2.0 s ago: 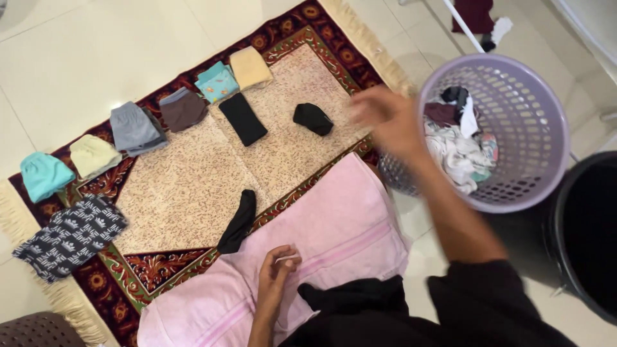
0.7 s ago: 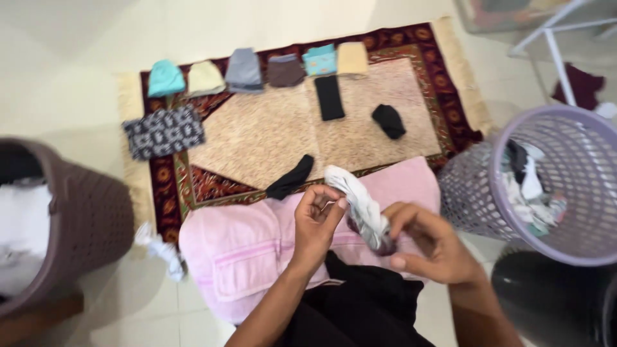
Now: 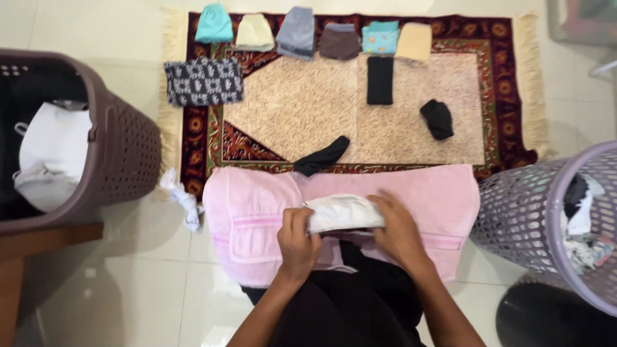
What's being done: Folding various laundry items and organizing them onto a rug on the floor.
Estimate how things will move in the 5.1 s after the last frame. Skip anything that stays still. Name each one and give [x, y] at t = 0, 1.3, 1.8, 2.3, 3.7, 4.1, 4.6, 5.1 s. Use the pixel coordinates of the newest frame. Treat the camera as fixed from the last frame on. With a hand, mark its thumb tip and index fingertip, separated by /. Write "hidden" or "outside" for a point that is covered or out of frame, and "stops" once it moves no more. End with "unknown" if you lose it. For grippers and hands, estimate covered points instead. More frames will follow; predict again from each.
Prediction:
maroon briefs with cartoon print: [342, 214] [279, 234] [268, 195] [295, 222] [248, 241] [254, 245] [231, 234] [228, 235]
left hand: [307, 227]/[310, 211] [248, 221]/[242, 229] [206, 220]/[205, 232] [235, 263]/[242, 261] [214, 255]/[217, 239] [226, 263]/[229, 249] [205, 239]/[180, 229] [218, 232]/[193, 215]
right hand: [378, 224]/[371, 195] [299, 222]/[302, 205] [339, 187]/[333, 183] [358, 229]/[361, 215] [273, 241]/[270, 234] [268, 217]/[259, 205] [248, 209]/[231, 177] [261, 230]/[237, 225]

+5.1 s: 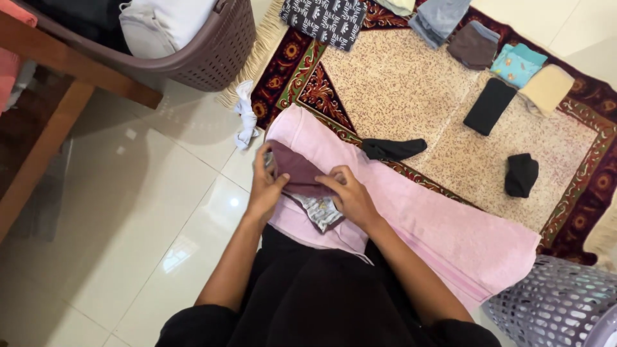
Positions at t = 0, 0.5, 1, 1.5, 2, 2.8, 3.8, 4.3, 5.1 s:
maroon briefs with cartoon print: [304, 183] [306, 183] [299, 176] [291, 172] [302, 183] [281, 176] outside outside outside
left hand: [289, 174]/[274, 146] [321, 193]/[317, 159] [337, 234]/[327, 193] [283, 183]/[274, 172] [308, 210]/[302, 195] [282, 191]/[265, 189] [334, 108]/[355, 103] [331, 135]/[354, 135] [350, 128]/[358, 125]
right hand: [330, 196]/[315, 179] [344, 205]/[335, 194] [348, 199]/[335, 195] [319, 175]/[319, 166] [326, 201]/[323, 184] [285, 192]/[272, 168] outside outside [560, 228]/[563, 221]

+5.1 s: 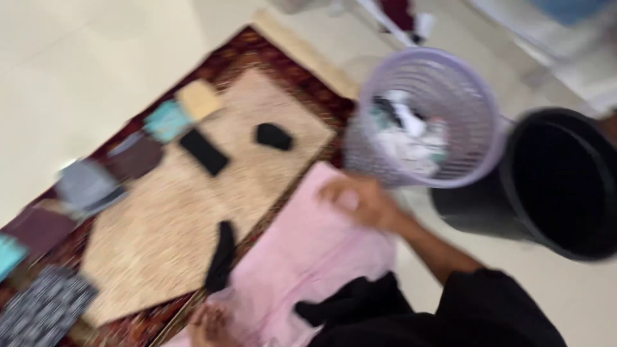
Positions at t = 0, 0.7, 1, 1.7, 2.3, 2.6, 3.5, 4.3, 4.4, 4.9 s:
dark grey and white socks: [398, 112] [447, 111] [443, 117] [502, 70] [425, 131] [422, 135] [416, 121] [572, 89] [535, 96] [407, 83]
pale mint-white underwear: hidden [451, 134] [444, 135] [460, 99] [286, 224] [295, 232] [285, 217] [234, 274] [230, 278] [214, 296]
teal underwear with pink print: hidden [465, 158] [465, 158] [465, 158] [465, 158] [459, 157] [348, 223] [281, 255] [274, 255] [250, 269]
pink and beige undergarments: hidden [425, 158] [425, 158] [425, 158] [425, 158] [425, 158] [425, 158] [505, 94] [462, 109] [294, 181]
left hand: [208, 312]/[209, 296] [326, 234]/[331, 228] [319, 230]/[323, 224] [339, 232]/[334, 211] [311, 219]/[307, 211] [309, 226]/[300, 214] [314, 222]/[315, 208] [270, 254]/[259, 238] [262, 259]/[252, 244] [248, 273]/[241, 255]
right hand: [334, 201]/[329, 195] [443, 117]/[439, 111] [459, 118]/[455, 103] [489, 126]/[476, 93] [434, 155]/[436, 145] [430, 148]/[436, 140] [421, 139]/[426, 125] [561, 55]/[560, 54] [522, 58]/[520, 59] [393, 113]/[397, 101]

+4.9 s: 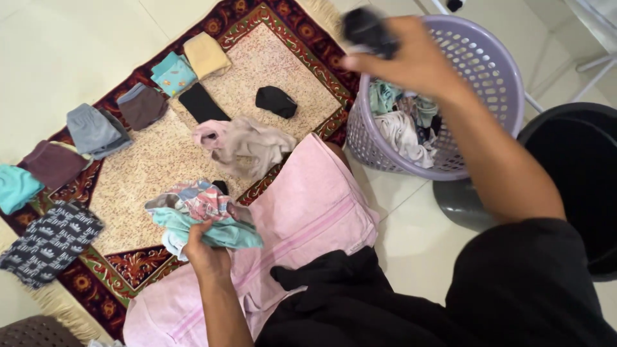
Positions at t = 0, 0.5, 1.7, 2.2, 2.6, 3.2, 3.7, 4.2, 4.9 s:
pale blue-grey printed briefs: hidden hidden hidden hidden hidden hidden [394, 98] [387, 118] [273, 240]
dark grey and white socks: [368, 33] [394, 88] [401, 51] [406, 100] [464, 51] [388, 97] [422, 96] [434, 94] [434, 94]
pale mint-white underwear: [176, 241] [195, 204] [223, 176] stops
teal underwear with pink print: [205, 217] [227, 183] hidden hidden hidden hidden [259, 195] stops
mint green patterned underwear: [384, 97] [378, 94] [217, 175] [265, 163] [260, 144] stops
light grey underwear: [407, 64] [407, 64] [407, 64] [393, 94] [398, 48] [251, 164] [247, 160] stops
left hand: [209, 223]/[205, 206] [239, 191]/[234, 189] [259, 149]/[233, 131] [271, 193]/[257, 174] [288, 151]/[281, 123] [267, 186]/[247, 173] [243, 181]/[234, 173] [260, 182]/[255, 175] [267, 248]/[258, 245]
right hand: [353, 67]/[361, 55] [376, 103]/[402, 75] [392, 82]/[400, 61] [416, 102]/[421, 95] [448, 88]/[448, 60] [397, 113]/[398, 101] [434, 116]/[427, 98] [380, 88]/[379, 97] [280, 244]/[281, 228]

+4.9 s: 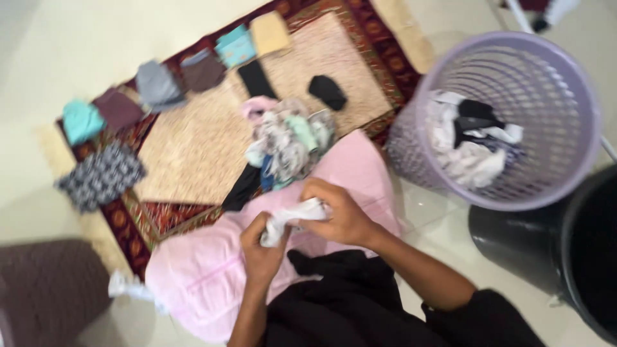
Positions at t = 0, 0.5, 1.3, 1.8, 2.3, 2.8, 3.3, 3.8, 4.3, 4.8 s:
pale blue-grey printed briefs: [292, 218] [244, 258] [206, 301] [214, 306] [192, 287] [176, 303] [177, 342] [212, 313] [190, 319] [202, 304]
left hand: [283, 225]/[276, 220] [208, 253]/[206, 252] [155, 328]/[150, 333] outside outside outside outside [169, 339]/[161, 338] [184, 332]/[163, 329] [201, 313]/[193, 294]
right hand: [299, 223]/[304, 208] [283, 247]/[285, 238] [268, 268]/[260, 265] [280, 235]/[267, 242] [263, 213]/[262, 208] [253, 238]/[256, 231] outside/[238, 340] [195, 302]/[175, 300] [200, 296]/[151, 287] [213, 275]/[201, 268]

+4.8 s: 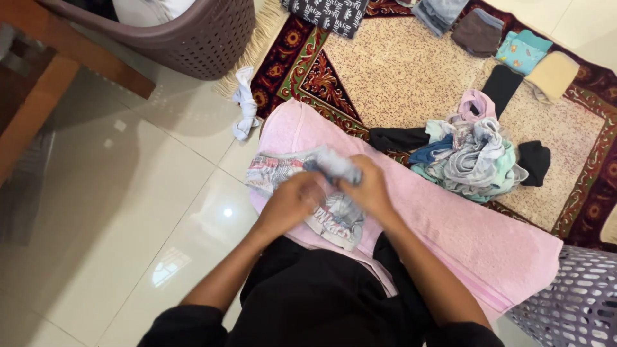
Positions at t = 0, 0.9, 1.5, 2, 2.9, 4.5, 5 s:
pale blue-grey printed briefs: [313, 188] [314, 193] [296, 181] [289, 184] [281, 176] outside outside
left hand: [319, 196]/[317, 174] [327, 206]/[323, 171] [325, 218]/[297, 184] [316, 221]/[306, 203] [265, 188]/[250, 177] [361, 81]/[368, 86] [362, 100]/[366, 101]
right hand: [342, 182]/[342, 167] [377, 228]/[359, 215] [328, 186]/[330, 181] [333, 217]/[319, 194] [277, 212]/[271, 173] outside outside

